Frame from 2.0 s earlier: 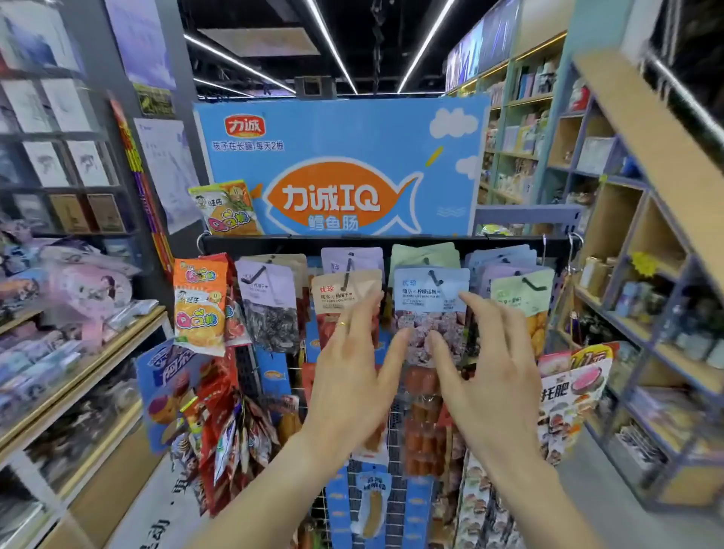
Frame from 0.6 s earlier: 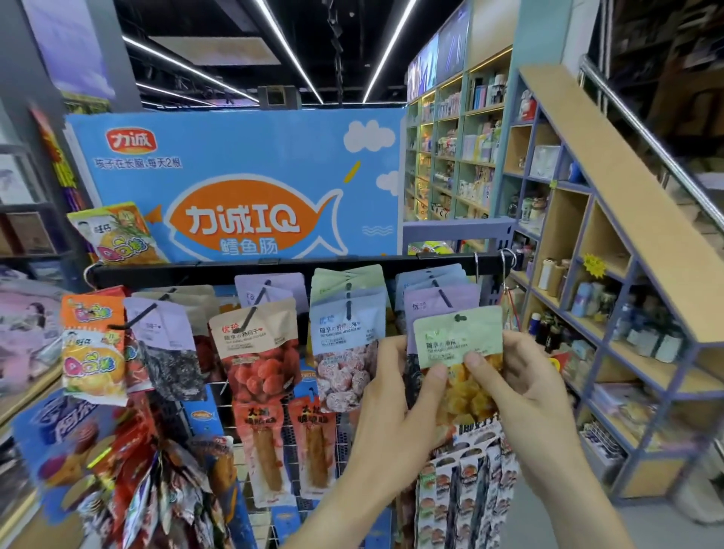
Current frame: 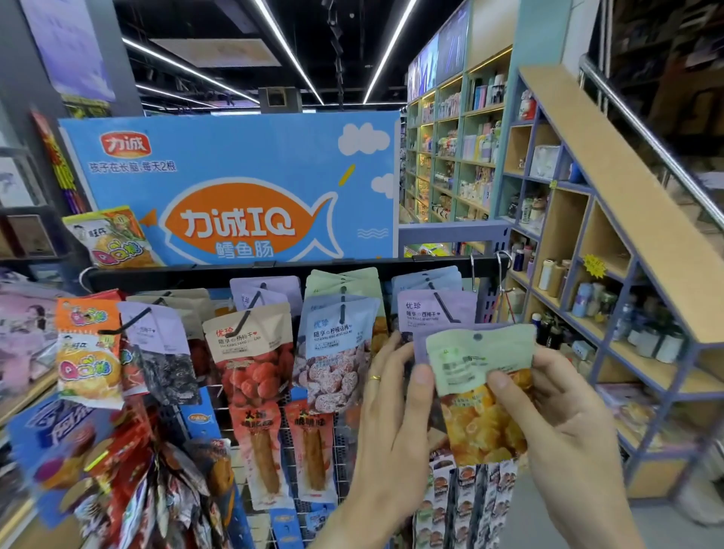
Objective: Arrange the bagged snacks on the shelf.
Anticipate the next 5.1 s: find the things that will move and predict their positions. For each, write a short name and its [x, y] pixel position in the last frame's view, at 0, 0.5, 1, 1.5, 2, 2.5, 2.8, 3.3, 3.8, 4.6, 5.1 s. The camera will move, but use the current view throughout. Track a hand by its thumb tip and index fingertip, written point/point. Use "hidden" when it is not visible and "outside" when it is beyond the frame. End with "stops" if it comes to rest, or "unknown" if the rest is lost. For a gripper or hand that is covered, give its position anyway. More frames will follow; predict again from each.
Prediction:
green pouch of yellow dried fruit: [484, 391] [494, 371] [502, 388] [445, 441] [324, 441] [254, 425] [240, 422] [275, 500] [323, 482] [329, 486] [351, 491]
purple pouch of prunes: [436, 314] [461, 362] [461, 376] [400, 431] [282, 442] [215, 421] [196, 418] [226, 466] [263, 464] [262, 465] [282, 465]
purple pouch of prunes: hidden [437, 322] [426, 346] hidden hidden hidden hidden hidden hidden hidden hidden
blue pouch of sugared plums: [336, 353] [336, 353] [336, 353] [336, 353] [336, 353] [341, 364] [328, 392] [361, 450] [450, 432] [431, 346] [386, 365]
blue pouch of sugared plums: hidden hidden hidden hidden hidden hidden hidden [317, 367] [362, 383] [368, 381] [399, 401]
left hand: [423, 361]/[434, 331] [438, 359]/[449, 344] [424, 356]/[423, 338] [471, 469]/[453, 405] [352, 459]/[332, 423] [278, 443]/[270, 392] [263, 451]/[256, 393] [286, 527]/[297, 451] [336, 498]/[323, 436] [355, 527]/[329, 443] [350, 532]/[347, 449]
right hand: [499, 377]/[495, 353] [491, 354]/[473, 337] [502, 367]/[481, 345] [453, 413]/[444, 401] [384, 380]/[384, 360] [343, 340]/[348, 322] [341, 358]/[344, 327] [373, 406]/[365, 378] [466, 377]/[456, 358] [439, 293]/[442, 320] [393, 426]/[373, 414]

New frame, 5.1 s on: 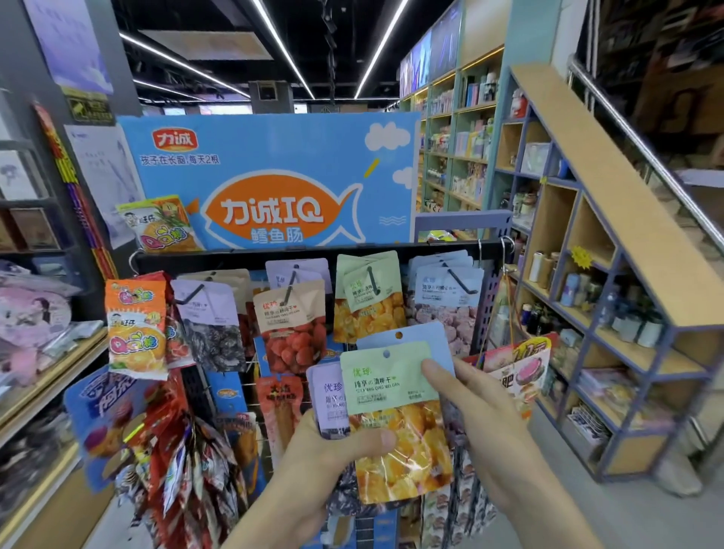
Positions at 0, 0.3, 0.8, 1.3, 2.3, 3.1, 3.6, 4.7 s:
green pouch of yellow dried fruit: [396, 421] [402, 421] [397, 420] [387, 410] [382, 348] [347, 307] stops
purple pouch of prunes: [331, 410] [336, 410] [331, 411] [328, 410] [298, 416] [284, 416] [321, 404] [307, 380]
purple pouch of prunes: hidden hidden hidden hidden [189, 381] [136, 392] [189, 365] [127, 358]
blue pouch of sugared plums: [432, 351] [452, 368] [478, 348] [450, 312] [421, 314] stops
beige pouch of red dried fruit: [292, 326] [292, 326] [292, 326] [292, 326] [292, 326] [292, 326] [292, 326] [189, 415]
left hand: [397, 451]/[385, 395] [404, 456]/[391, 392] [399, 444]/[380, 391] [395, 435]/[380, 388] [323, 403]/[312, 373] [316, 408]/[301, 379] [277, 382]/[278, 362] [186, 369]/[219, 397]
right hand: [427, 372]/[409, 364] [445, 357]/[423, 357] [488, 304]/[475, 318] [470, 289]/[499, 308] [384, 326]/[394, 316] unknown

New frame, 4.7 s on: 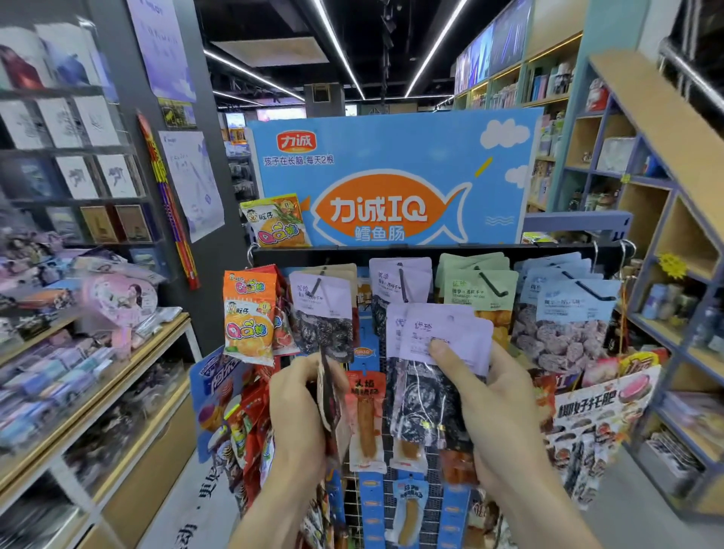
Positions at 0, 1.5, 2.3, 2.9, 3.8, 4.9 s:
purple pouch of prunes: [441, 378] [440, 366] [439, 346] [439, 343] [401, 346] [373, 295]
purple pouch of prunes: [395, 345] [417, 295] [396, 299] [393, 294] [393, 294] hidden
beige pouch of red dried fruit: [329, 402] [385, 370] [389, 377] [396, 406] [367, 395] [320, 373]
left hand: [328, 358]/[349, 387] [392, 300]/[397, 323] [392, 308]/[381, 298] [398, 337]/[383, 311] [371, 327]/[377, 334] [296, 317]/[282, 300]
right hand: [437, 347]/[436, 323] [428, 339]/[428, 315] [416, 322]/[419, 308] [445, 325]/[451, 346] [415, 306]/[406, 318] [366, 323]/[370, 319]

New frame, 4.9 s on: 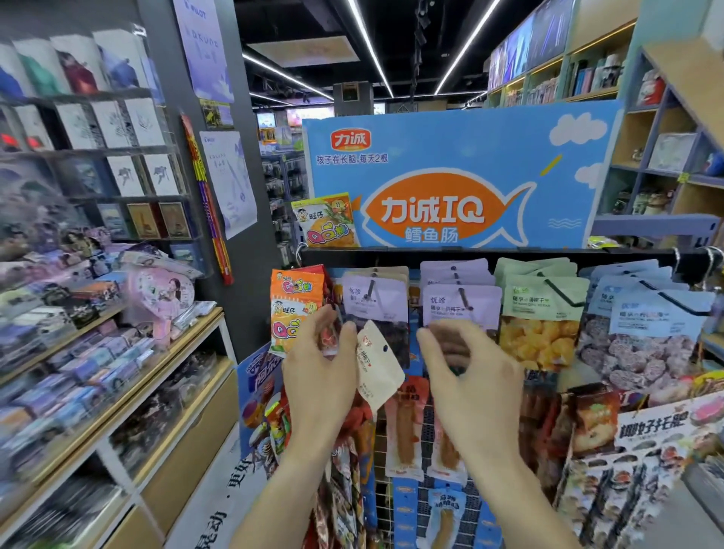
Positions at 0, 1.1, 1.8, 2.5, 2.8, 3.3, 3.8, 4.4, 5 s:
beige pouch of red dried fruit: [371, 379] [417, 431] [439, 372] [407, 387] [379, 382] [368, 350] [372, 320] [370, 314] [370, 314]
purple pouch of prunes: [377, 316] [467, 378] [467, 333] [461, 327] stops
left hand: [349, 320]/[334, 302] [440, 348]/[439, 352] [438, 303]/[440, 316] [380, 320]/[389, 348] [354, 310]/[370, 331] [348, 293]/[358, 296] [356, 287]/[329, 274] [391, 346]/[377, 303] [468, 375]/[465, 333]
right hand: [426, 331]/[429, 326] [477, 336]/[463, 328] [474, 298]/[478, 339] [451, 368]/[454, 361] [376, 333]/[372, 335] [379, 306]/[376, 299] [388, 288]/[396, 302] [451, 349]/[471, 315] [587, 367]/[607, 342]

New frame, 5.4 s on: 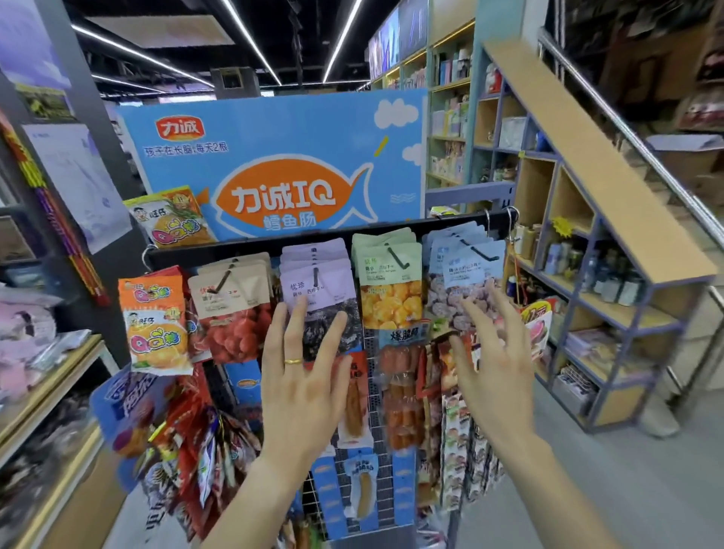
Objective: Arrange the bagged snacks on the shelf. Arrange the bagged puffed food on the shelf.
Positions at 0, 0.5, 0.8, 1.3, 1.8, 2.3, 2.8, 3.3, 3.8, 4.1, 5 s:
left hand: [344, 355]/[335, 317] outside outside outside outside [622, 370]/[617, 381] [580, 360]/[581, 375] [491, 314]/[489, 323] [438, 261]/[438, 270] [415, 227]/[410, 232] [392, 216]/[384, 230]
right hand: [458, 337]/[466, 303] outside outside outside outside outside [604, 304]/[598, 303] [523, 276]/[518, 274] [449, 251]/[442, 251] [411, 219]/[401, 217] [399, 223]/[393, 214]

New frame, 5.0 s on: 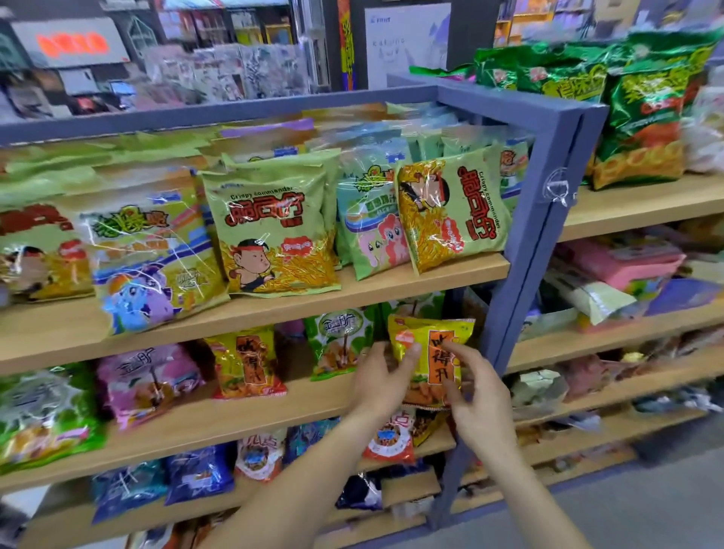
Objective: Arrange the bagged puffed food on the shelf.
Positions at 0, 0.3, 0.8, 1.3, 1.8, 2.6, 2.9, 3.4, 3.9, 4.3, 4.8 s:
yellow snack bag with orange label: [430, 359] [418, 378] [352, 363] [159, 388] outside outside outside outside outside outside outside
pale green pink-pony snack bags: outside outside outside outside outside outside outside outside [22, 262] [26, 293] [280, 276]
left hand: [418, 341]/[394, 346] [399, 356]/[382, 339] [335, 354]/[327, 344] [117, 398]/[117, 379] outside outside outside outside outside outside [203, 312]/[175, 234]
right hand: [445, 380]/[445, 343] [444, 353]/[450, 352] [376, 332]/[365, 321] [146, 375]/[167, 346] outside outside outside outside outside outside [249, 327]/[292, 277]

